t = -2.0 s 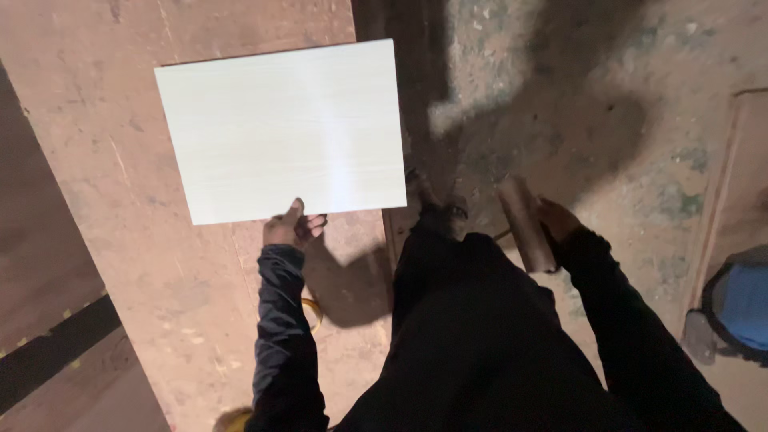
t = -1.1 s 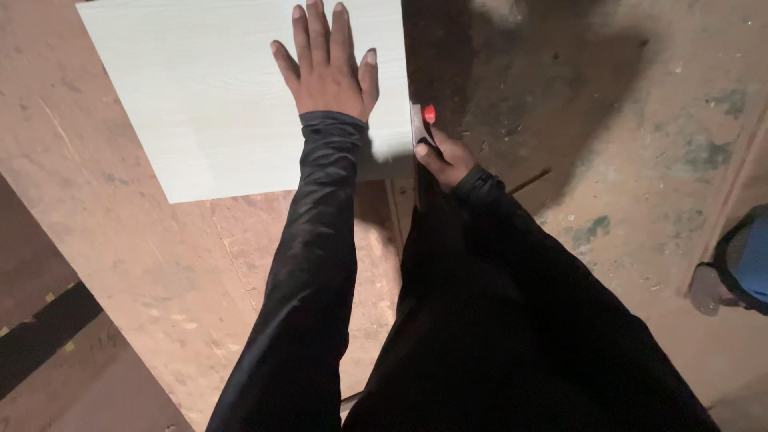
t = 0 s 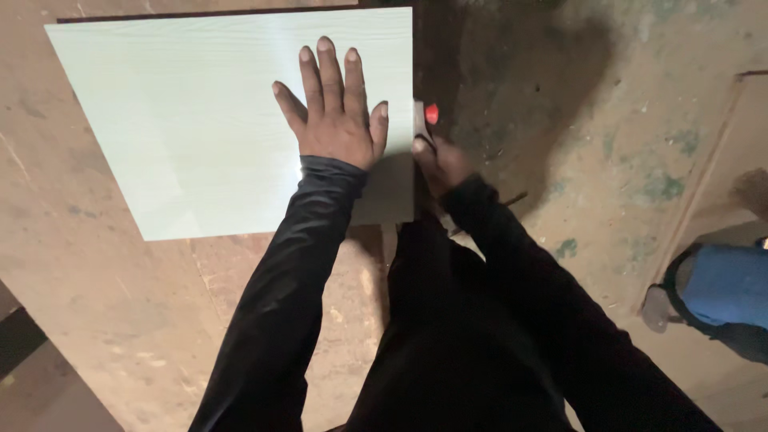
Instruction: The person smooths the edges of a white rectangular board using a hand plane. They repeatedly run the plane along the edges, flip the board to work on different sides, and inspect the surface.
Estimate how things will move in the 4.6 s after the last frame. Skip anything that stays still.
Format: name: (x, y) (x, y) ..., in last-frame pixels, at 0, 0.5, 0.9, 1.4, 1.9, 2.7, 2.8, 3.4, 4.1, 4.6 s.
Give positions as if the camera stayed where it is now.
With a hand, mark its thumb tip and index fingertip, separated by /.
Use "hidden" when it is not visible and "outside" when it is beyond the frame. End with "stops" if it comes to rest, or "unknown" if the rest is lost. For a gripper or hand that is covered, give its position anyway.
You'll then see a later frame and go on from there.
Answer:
white rectangular board: (250, 125) (258, 131) (262, 143) (258, 149) (273, 150) (279, 158) (281, 151) (274, 156) (279, 139) (286, 141)
blue hand plane with red knob: (424, 142) (427, 131) (429, 219) (429, 56) (437, 232) (443, 82) (444, 156) (441, 152) (443, 156) (445, 169)
left hand: (378, 95)/(346, 44) (382, 103)/(349, 54) (390, 65)/(368, 14) (398, 80)/(377, 28) (402, 72)/(377, 22) (413, 93)/(392, 42) (408, 82)/(390, 34) (410, 85)/(388, 36) (410, 69)/(389, 32) (413, 78)/(394, 43)
right hand: (416, 146)/(415, 144) (423, 138)/(419, 131) (424, 218)/(436, 194) (428, 40)/(424, 52) (436, 230)/(433, 214) (443, 60)/(440, 64) (437, 158)/(435, 141) (435, 155)/(437, 142) (436, 161)/(437, 134) (438, 162)/(428, 160)

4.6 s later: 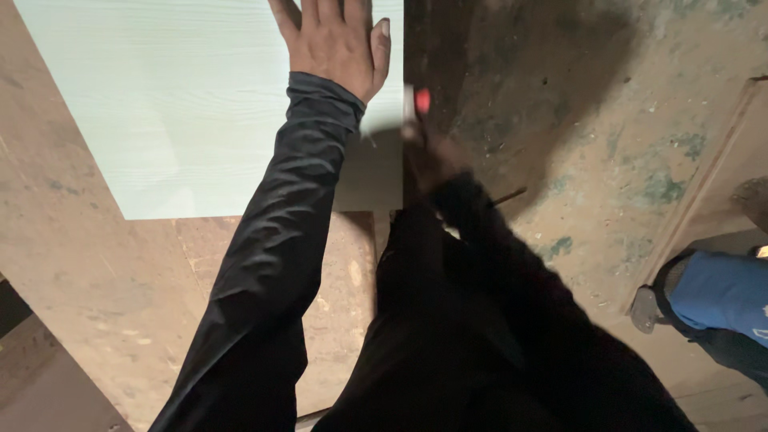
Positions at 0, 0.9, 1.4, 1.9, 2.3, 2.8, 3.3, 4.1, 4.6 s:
white rectangular board: (233, 98) (218, 99) (224, 94) (230, 89) (228, 91) (223, 100) (230, 84) (221, 84) (232, 82)
blue hand plane with red knob: (415, 132) (410, 46) (416, 84) (416, 136) (414, 202) (418, 20) (424, 161) outside (431, 169)
right hand: (408, 124)/(398, 123) (406, 38)/(410, 42) (408, 90)/(415, 71) (410, 139)/(419, 118) (409, 198)/(423, 170) outside (417, 154)/(428, 117) outside (425, 164)/(434, 128)

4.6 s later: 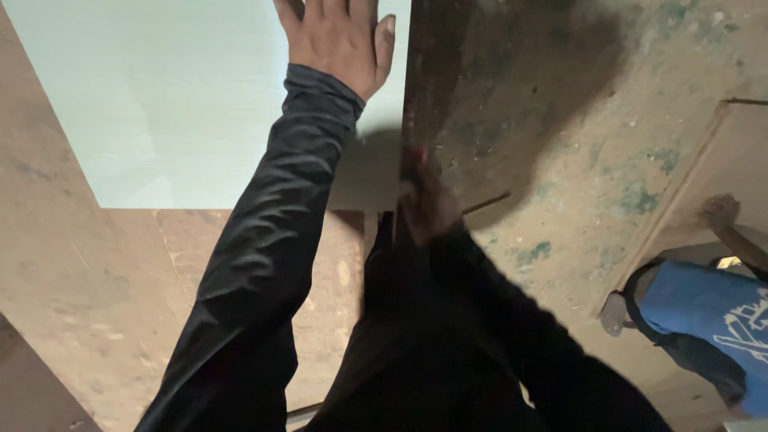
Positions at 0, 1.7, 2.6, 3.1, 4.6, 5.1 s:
white rectangular board: (223, 91) (223, 93) (232, 84) hidden (243, 82) (243, 82)
blue hand plane with red knob: (410, 192) (411, 194) (428, 68) (414, 190) (546, 289) (557, 323)
right hand: (406, 186)/(416, 153) (404, 183)/(414, 158) (425, 77)/(421, 71) (409, 184)/(424, 155) (550, 280)/(549, 268) (538, 265)/(538, 257)

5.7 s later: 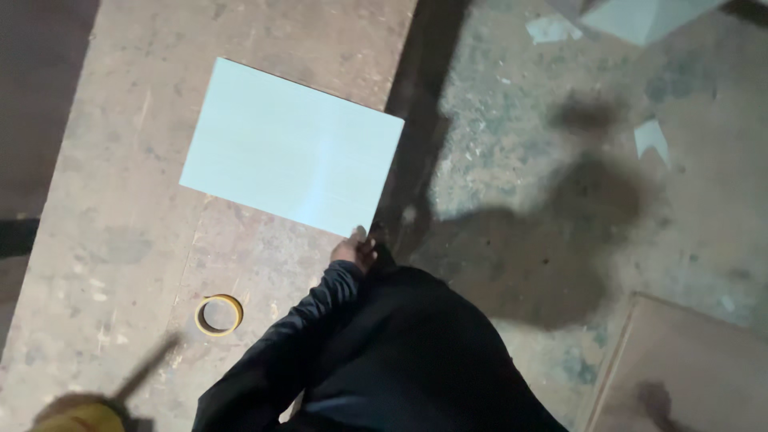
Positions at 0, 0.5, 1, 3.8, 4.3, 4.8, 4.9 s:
white rectangular board: (293, 150) (265, 113) (262, 84) hidden hidden (302, 84) (299, 81)
blue hand plane with red knob: (505, 340) (533, 252) (578, 188) (266, 140) (269, 135) (331, 181) (324, 172)
left hand: (355, 232)/(361, 228) (362, 195)/(351, 196) (379, 124)/(326, 136) unknown
right hand: (483, 292)/(482, 290) (517, 252)/(515, 249) (573, 191)/(567, 185) (283, 156)/(263, 125) (284, 171)/(277, 142) (329, 208)/(331, 189) (322, 204)/(329, 181)

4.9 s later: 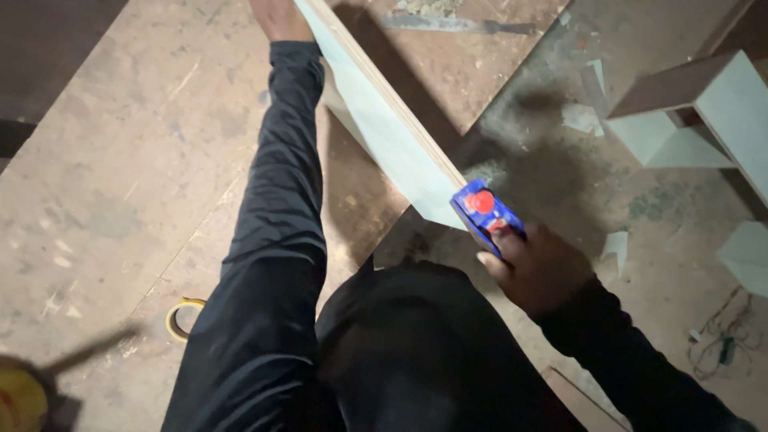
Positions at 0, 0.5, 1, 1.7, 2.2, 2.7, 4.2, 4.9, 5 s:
white rectangular board: (384, 126) (365, 133) (369, 125) (358, 111) (347, 106) (346, 107) (372, 119) (385, 128) (389, 130)
blue hand plane with red knob: (496, 228) (365, 58) (498, 244) (465, 202) (412, 131) (436, 172) (461, 182) (416, 120) (463, 184)
left hand: outside outside outside outside outside outside outside/(291, 7) outside/(300, 12) outside/(303, 10)
right hand: (484, 259)/(498, 237) (365, 106)/(386, 92) (482, 268)/(489, 237) (458, 233)/(470, 199) (419, 178)/(436, 154) (438, 211)/(452, 182) (456, 217)/(468, 187) (413, 158)/(422, 127) (451, 215)/(459, 180)

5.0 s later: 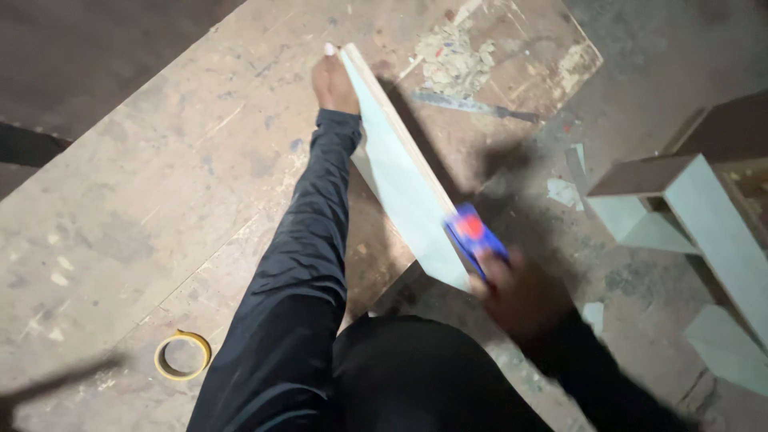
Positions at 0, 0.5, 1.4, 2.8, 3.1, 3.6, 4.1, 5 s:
white rectangular board: (408, 186) (418, 209) (416, 203) (405, 186) (408, 187) (417, 196) stops
blue hand plane with red knob: (482, 250) (368, 73) (361, 53) (437, 183) (456, 201) (344, 13) (510, 301) (355, 32)
left hand: (328, 49)/(344, 72) (333, 56)/(351, 73) (337, 58)/(356, 78) (338, 61)/(364, 76) (341, 61)/(368, 76) (345, 67)/(364, 70) (346, 59)/(364, 82) (348, 61)/(375, 72)
right hand: (469, 278)/(478, 245) (360, 104)/(383, 93) (352, 86)/(376, 79) (425, 204)/(431, 183) (444, 233)/(457, 207) (334, 42)/(358, 33) (494, 318)/(503, 284) (343, 58)/(370, 51)

